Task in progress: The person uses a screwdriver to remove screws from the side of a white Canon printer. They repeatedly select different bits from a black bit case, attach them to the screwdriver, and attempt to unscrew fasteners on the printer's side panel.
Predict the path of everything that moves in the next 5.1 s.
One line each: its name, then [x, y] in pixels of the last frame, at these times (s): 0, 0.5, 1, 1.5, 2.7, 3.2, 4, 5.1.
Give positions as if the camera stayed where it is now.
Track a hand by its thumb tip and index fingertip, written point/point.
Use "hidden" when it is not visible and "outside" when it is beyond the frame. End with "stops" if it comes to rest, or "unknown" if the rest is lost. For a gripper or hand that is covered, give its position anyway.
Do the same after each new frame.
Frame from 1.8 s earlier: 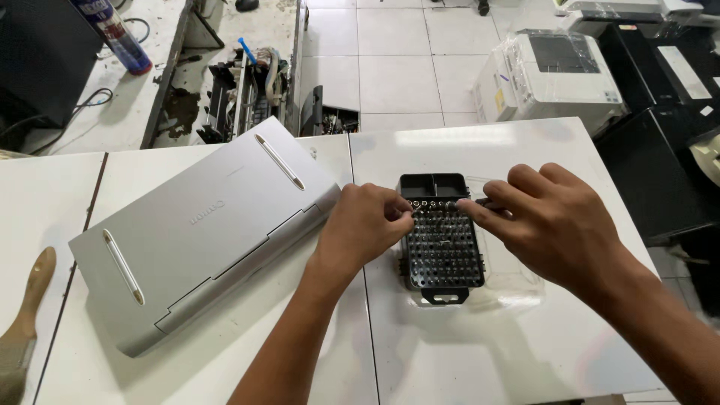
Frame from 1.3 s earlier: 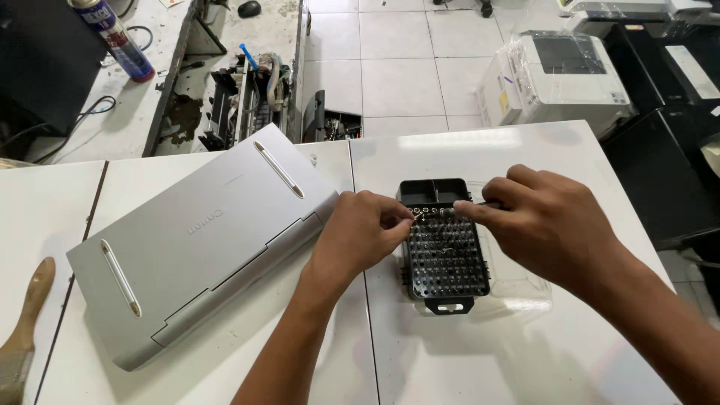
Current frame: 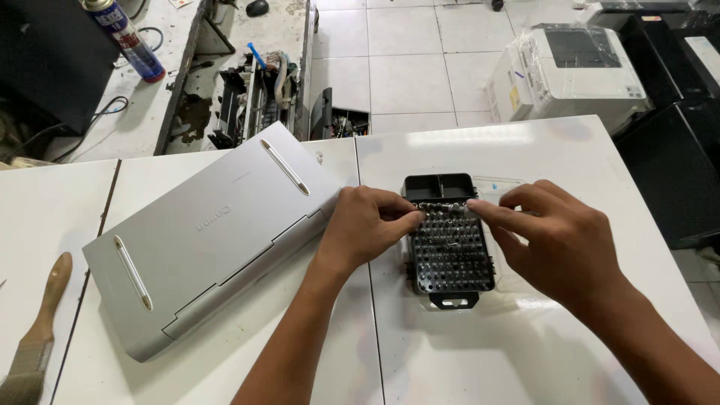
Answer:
black and grey screwdriver: [475, 208] [494, 225] [502, 218] [490, 178] [491, 170] [488, 172] [484, 175] [470, 180]
left hand: [419, 217]/[419, 215] [409, 216]/[415, 216] [412, 211]/[415, 211] [413, 213]/[417, 207] [397, 226]/[413, 220] [399, 224]/[414, 217] [404, 215]/[411, 209] [420, 220]/[422, 212]
right hand: [494, 209]/[470, 207] [507, 233]/[500, 214] [510, 228]/[508, 207] [482, 189]/[495, 166] [488, 184]/[491, 165] [484, 185]/[488, 166] [485, 190]/[486, 178] [470, 196]/[473, 184]

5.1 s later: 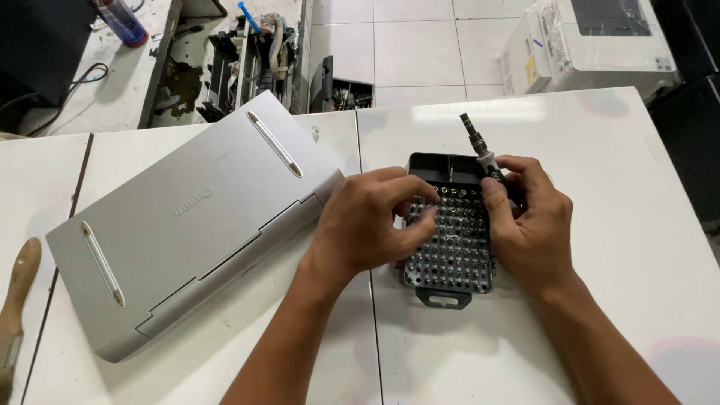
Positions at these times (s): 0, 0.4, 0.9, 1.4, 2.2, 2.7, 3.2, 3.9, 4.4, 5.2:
black and grey screwdriver: [488, 162] [491, 161] [501, 154] [529, 148] [513, 159] [537, 162] stops
left hand: [430, 209]/[432, 199] [408, 182]/[419, 158] [421, 179]/[413, 150] [421, 185]/[416, 148] [420, 182]/[417, 148] [421, 188]/[420, 155] stops
right hand: [488, 180]/[492, 166] [496, 175]/[494, 163] [508, 171]/[501, 162] [532, 167]/[517, 159] [512, 179]/[510, 164] [510, 192]/[508, 198] [511, 195]/[507, 194] [515, 198]/[506, 198] [519, 199]/[511, 199] [514, 196]/[508, 198]

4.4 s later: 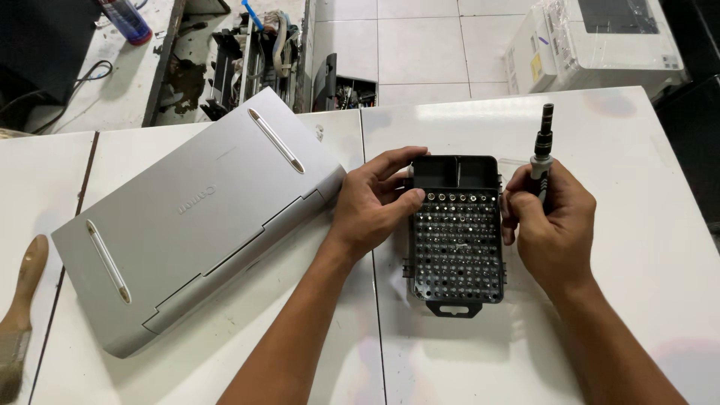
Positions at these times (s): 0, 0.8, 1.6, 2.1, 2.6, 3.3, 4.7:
black and grey screwdriver: [540, 164] [537, 165] [537, 164] [536, 163] [537, 164] [512, 163] [511, 164]
right hand: [522, 198]/[513, 198] [516, 195]/[510, 197] [517, 198]/[510, 197] [517, 198]/[509, 199] [518, 198]/[508, 198] [508, 194]/[497, 193] [506, 193]/[497, 193]

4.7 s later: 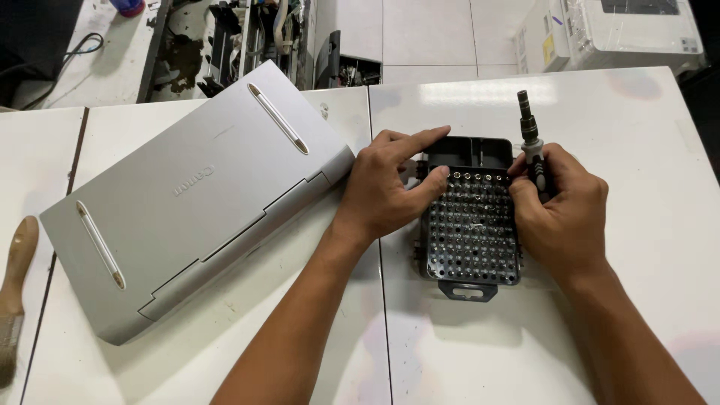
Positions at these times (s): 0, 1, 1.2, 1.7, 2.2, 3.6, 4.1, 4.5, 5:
left hand: [444, 172]/[449, 129] [438, 173]/[448, 129] [438, 174]/[448, 129] [444, 175]/[444, 129] [433, 173]/[445, 128] [425, 172]/[439, 128] [436, 167]/[448, 129] [437, 173]/[452, 130] [440, 177]/[436, 170]

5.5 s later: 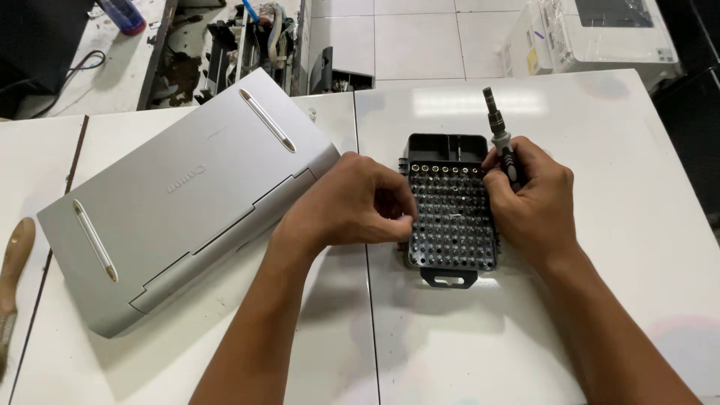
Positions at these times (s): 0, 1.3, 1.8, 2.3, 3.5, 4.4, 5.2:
black and grey screwdriver: [503, 142] [460, 186] [462, 187] [466, 185] [492, 187] [333, 273] [326, 267]
small metal screwdriver bit: hidden [407, 161] [408, 159] [414, 161] [452, 145] [285, 224] [295, 213]
left hand: [416, 226]/[414, 221] [394, 156]/[397, 149] [393, 153]/[394, 147] [403, 158]/[407, 147] [413, 181]/[409, 138] [241, 241]/[256, 175] [230, 220]/[246, 188]
right hand: [497, 175]/[486, 170] [475, 190]/[459, 180] [477, 194]/[460, 180] [476, 189]/[468, 176] [515, 193]/[487, 200] [346, 277]/[337, 283] [335, 277]/[325, 271]

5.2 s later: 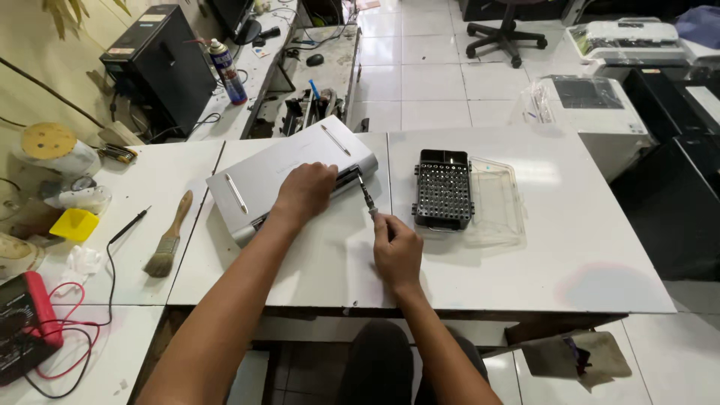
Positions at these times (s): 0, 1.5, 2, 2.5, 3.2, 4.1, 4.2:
black and grey screwdriver: [374, 211] [375, 196] [377, 194] [375, 190] [379, 195] stops
left hand: [318, 193]/[328, 177] [349, 179]/[347, 143] [352, 179]/[348, 141] [353, 179]/[348, 142] [352, 178]/[346, 141] [351, 178]/[338, 131] [350, 179]/[338, 131]
right hand: [379, 214]/[372, 218] [378, 202]/[375, 193] [381, 198]/[378, 191] [375, 196]/[375, 188] [384, 191]/[379, 208] [385, 200]/[385, 190] [382, 203]/[382, 190]

